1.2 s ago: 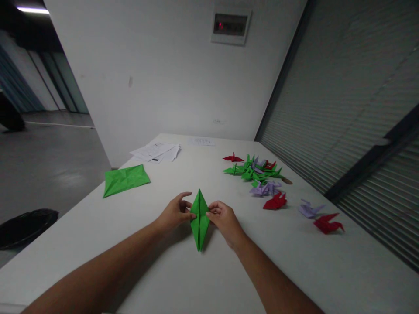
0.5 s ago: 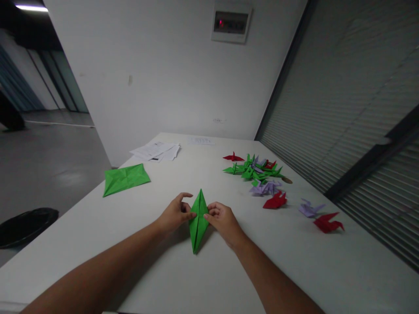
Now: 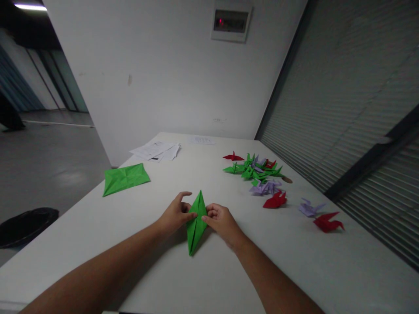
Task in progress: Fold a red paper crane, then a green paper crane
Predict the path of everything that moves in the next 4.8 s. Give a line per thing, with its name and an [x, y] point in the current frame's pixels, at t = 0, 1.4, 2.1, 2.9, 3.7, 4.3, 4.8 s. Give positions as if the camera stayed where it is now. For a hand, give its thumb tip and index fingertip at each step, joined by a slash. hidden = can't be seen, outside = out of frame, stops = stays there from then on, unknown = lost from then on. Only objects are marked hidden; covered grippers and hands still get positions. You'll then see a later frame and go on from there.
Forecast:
folded green origami paper: [196, 222] [199, 218] [202, 219] stops
left hand: [198, 215]/[192, 196] [203, 220]/[202, 209] [200, 216]/[200, 211] [198, 229]/[206, 223] [197, 227]/[204, 226] [195, 226]/[199, 224] [199, 230]/[208, 220]
right hand: [200, 218]/[204, 214] [206, 222]/[204, 222] [205, 213]/[210, 207] [207, 222]/[202, 208] [206, 220]/[200, 210] [209, 225]/[206, 226] [210, 226]/[209, 230]

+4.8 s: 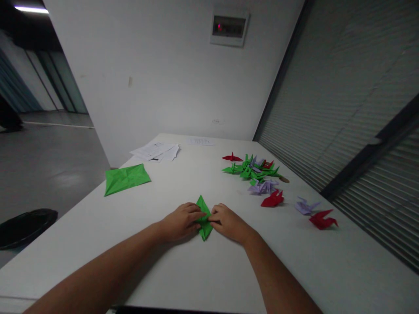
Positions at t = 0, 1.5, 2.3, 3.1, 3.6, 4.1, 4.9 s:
left hand: [200, 227]/[208, 217] [193, 230]/[193, 222] [193, 231]/[190, 224] [193, 228]/[190, 223] [191, 225]/[199, 209] [189, 215]/[196, 206] [192, 217]/[197, 207]
right hand: [210, 223]/[209, 227] [210, 225]/[206, 222] [207, 234]/[206, 224] [211, 227]/[204, 221] [212, 223]/[200, 217] [208, 218]/[201, 210] [206, 218]/[203, 204]

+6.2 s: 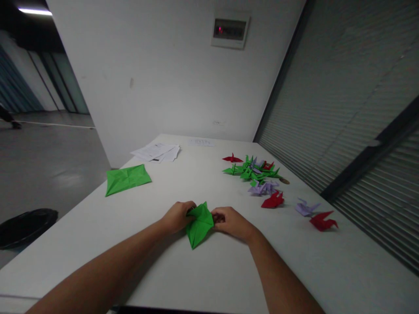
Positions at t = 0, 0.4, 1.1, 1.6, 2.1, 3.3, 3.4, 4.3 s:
folded green origami paper: [199, 224] [200, 225] [205, 226] [205, 225] [207, 222] [200, 215] [200, 215] [203, 217]
left hand: [192, 218]/[196, 213] [194, 220]/[196, 215] [195, 220]/[196, 218] [195, 219]/[196, 218] [199, 219]/[199, 220] [204, 244]/[204, 228] [205, 247]/[206, 228] [201, 256]/[204, 226]
right hand: [213, 228]/[207, 222] [214, 230]/[208, 227] [211, 220]/[212, 221] [213, 219]/[213, 220] [214, 218]/[214, 221] [214, 216]/[211, 217] [214, 215]/[211, 217] [211, 214]/[211, 217]

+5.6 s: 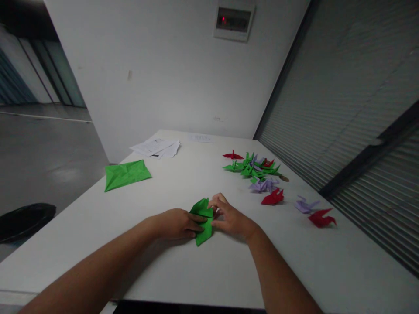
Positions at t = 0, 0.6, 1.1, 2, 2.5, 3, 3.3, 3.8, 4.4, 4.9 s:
left hand: [193, 237]/[206, 235] [192, 232]/[205, 238] [191, 233]/[199, 240] [191, 238]/[199, 238] [190, 235]/[197, 240] [201, 227]/[201, 198] [200, 230]/[203, 202] [200, 232]/[205, 204] [203, 231]/[213, 230] [199, 229]/[212, 230]
right hand: [212, 225]/[208, 212] [222, 226]/[209, 225] unknown

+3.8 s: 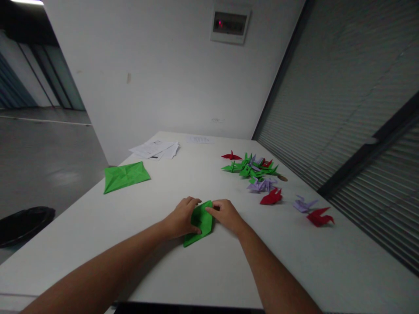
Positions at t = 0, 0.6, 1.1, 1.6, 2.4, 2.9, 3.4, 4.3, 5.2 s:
left hand: [198, 233]/[202, 204] [201, 231]/[210, 229] [197, 230]/[209, 230] [197, 229]/[207, 228] [196, 229]/[206, 230] [188, 216]/[191, 210] [185, 215]/[189, 214] [184, 212]/[187, 209] [187, 210]/[192, 211]
right hand: [206, 208]/[214, 216] [208, 213]/[212, 216] [211, 226]/[213, 226] [208, 222]/[212, 224] [206, 224]/[209, 224] [210, 217]/[213, 212] [206, 219]/[208, 221] [204, 222]/[197, 220] [204, 222]/[197, 221]

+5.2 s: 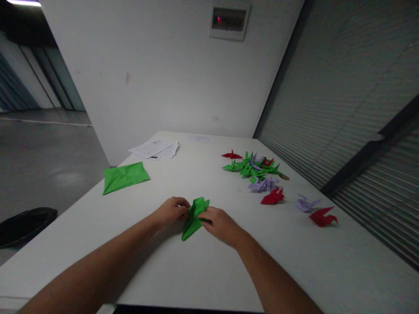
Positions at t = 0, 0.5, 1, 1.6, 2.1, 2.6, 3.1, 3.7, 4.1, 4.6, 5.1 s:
folded green origami paper: [195, 217] [196, 217] [197, 216] [202, 216] [206, 216] [208, 218] [206, 220] [207, 220] [204, 222] stops
left hand: [186, 210]/[191, 211] [188, 217]/[194, 220] [185, 230]/[191, 224] [187, 233]/[201, 224] [193, 239]/[204, 230] [193, 240]/[206, 231] [193, 240]/[205, 229] [196, 248]/[204, 233] [195, 250]/[205, 232] [194, 248]/[204, 247] [185, 256]/[191, 261]
right hand: [203, 223]/[196, 221] [203, 223]/[197, 222] [206, 220]/[199, 217] [199, 214]/[204, 219] [204, 205]/[204, 210] [205, 205]/[212, 194] [207, 204]/[208, 196] [210, 204]/[209, 197] [204, 219]/[197, 209] [207, 218]/[202, 204] [209, 208]/[206, 198]

